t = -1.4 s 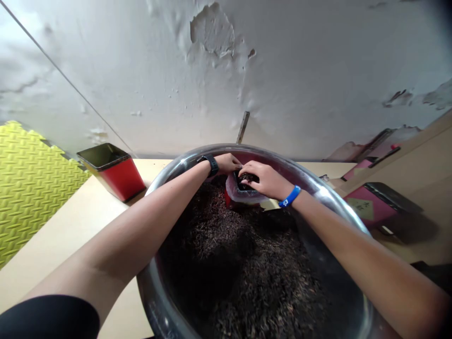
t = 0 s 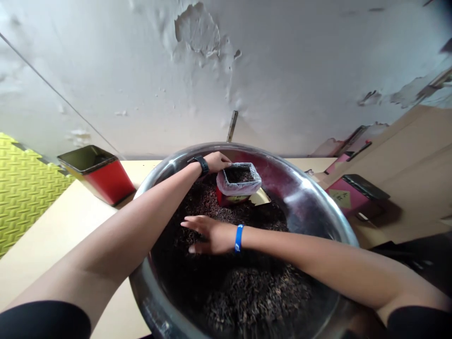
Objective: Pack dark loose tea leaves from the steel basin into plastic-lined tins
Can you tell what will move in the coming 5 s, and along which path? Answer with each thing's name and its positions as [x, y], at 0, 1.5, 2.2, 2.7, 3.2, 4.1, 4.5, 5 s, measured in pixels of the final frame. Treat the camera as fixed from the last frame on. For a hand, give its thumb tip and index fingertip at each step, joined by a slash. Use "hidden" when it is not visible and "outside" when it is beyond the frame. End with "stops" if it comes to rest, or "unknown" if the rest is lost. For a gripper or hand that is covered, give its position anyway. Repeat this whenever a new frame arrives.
clear plastic liner bag: [239, 181] [239, 180] [239, 171] [238, 179] [243, 163] [243, 167] [243, 162] [244, 172]
left hand: [231, 166]/[232, 166] [224, 157]/[227, 165] [224, 160]/[222, 171] [224, 160]/[223, 175] [230, 151]/[230, 149] [244, 181]/[249, 163] [242, 163]/[248, 168] [239, 165]/[244, 168]
right hand: [190, 246]/[182, 221] [205, 221]/[202, 206] [219, 195]/[218, 190] [251, 158]/[248, 165] [259, 153]/[260, 158] [246, 163]/[240, 160] [252, 162]/[250, 155] [258, 177]/[258, 177]

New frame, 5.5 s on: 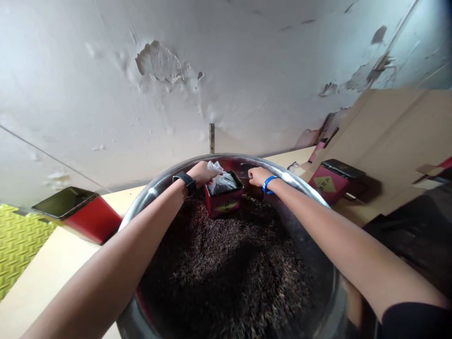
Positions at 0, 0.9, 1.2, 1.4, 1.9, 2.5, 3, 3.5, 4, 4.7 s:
black tin lid with gold inside: [253, 188] [252, 173] [254, 178] [255, 177] [250, 169] [249, 170] [249, 170] [238, 162] [231, 161] [230, 164]
right hand: [248, 177]/[247, 175] [259, 171]/[258, 168] [263, 174]/[262, 172] [262, 173]/[261, 171] [260, 165]/[260, 163] [258, 167]/[257, 165] [258, 166]/[257, 164] [249, 163]/[245, 157] [244, 165]/[239, 159] [240, 167]/[233, 161]

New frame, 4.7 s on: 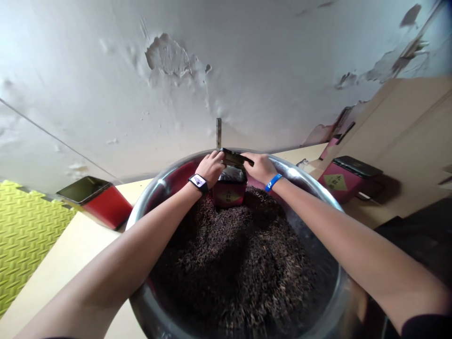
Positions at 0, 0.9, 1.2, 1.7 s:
black tin lid with gold inside: [235, 158] [227, 172] stops
left hand: [224, 166]/[225, 170] [211, 155]/[210, 162] [220, 167]/[221, 167] [217, 178]/[218, 165]
right hand: [246, 161]/[238, 155] [241, 181]/[231, 173] [237, 180]/[230, 171] [230, 186]/[226, 165]

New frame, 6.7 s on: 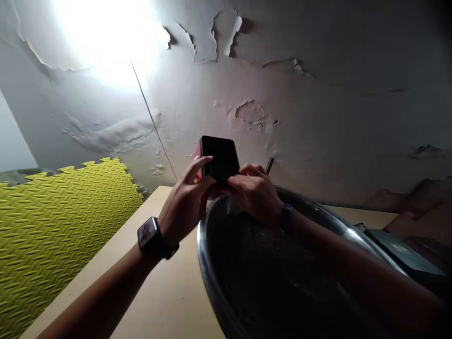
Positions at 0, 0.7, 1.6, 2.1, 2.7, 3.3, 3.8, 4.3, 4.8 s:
red tea tin: [214, 167] [284, 232] [285, 223] [294, 228] [298, 233] [297, 226] [292, 225] stops
black tin lid with gold inside: [220, 158] [291, 212] [296, 211] [299, 218] [302, 225] [306, 201] [317, 230] [322, 231] [322, 231]
clear plastic liner bag: hidden hidden hidden hidden hidden [294, 223] [294, 223] [289, 210] [290, 207]
left hand: [213, 190]/[221, 187] [282, 212]/[284, 213] [283, 205]/[281, 207] [290, 223]/[299, 220] [291, 221]/[297, 218] [282, 211]/[287, 211] [280, 216]/[274, 216] [286, 200]/[286, 203] [277, 193]/[280, 193]
right hand: [229, 189]/[229, 189] [289, 218]/[289, 221] [279, 224]/[280, 222] unknown

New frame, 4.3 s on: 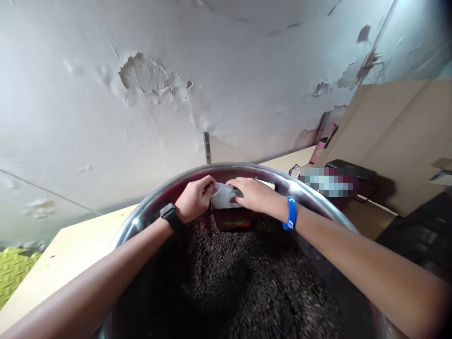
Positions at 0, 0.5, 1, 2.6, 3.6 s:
left hand: [216, 187]/[218, 189] [204, 182]/[208, 179] [205, 184]/[212, 178] [214, 203]/[217, 179] [217, 211]/[218, 183]
right hand: [232, 198]/[226, 187] [241, 185]/[236, 188] [240, 185]/[236, 187] [240, 200]/[232, 175] [242, 209]/[230, 177]

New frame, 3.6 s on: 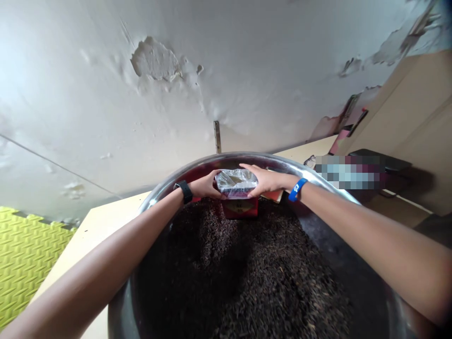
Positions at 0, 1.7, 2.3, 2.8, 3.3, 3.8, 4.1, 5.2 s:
clear plastic liner bag: [236, 183] [236, 191] [238, 180] [240, 199] [240, 198] [239, 199] [234, 191] [242, 201]
left hand: [226, 198]/[228, 172] [220, 176]/[224, 173] [262, 204]/[262, 199] [293, 286]/[289, 251] [303, 317]/[299, 267] [305, 297]/[298, 271] [285, 230]/[284, 214] [253, 201]/[252, 191]
right hand: [251, 197]/[240, 165] [208, 183]/[211, 180] [245, 174]/[241, 175] [241, 187]/[239, 183] [240, 188]/[236, 184] [238, 189]/[234, 186] [238, 179]/[234, 186] [239, 174]/[236, 186]

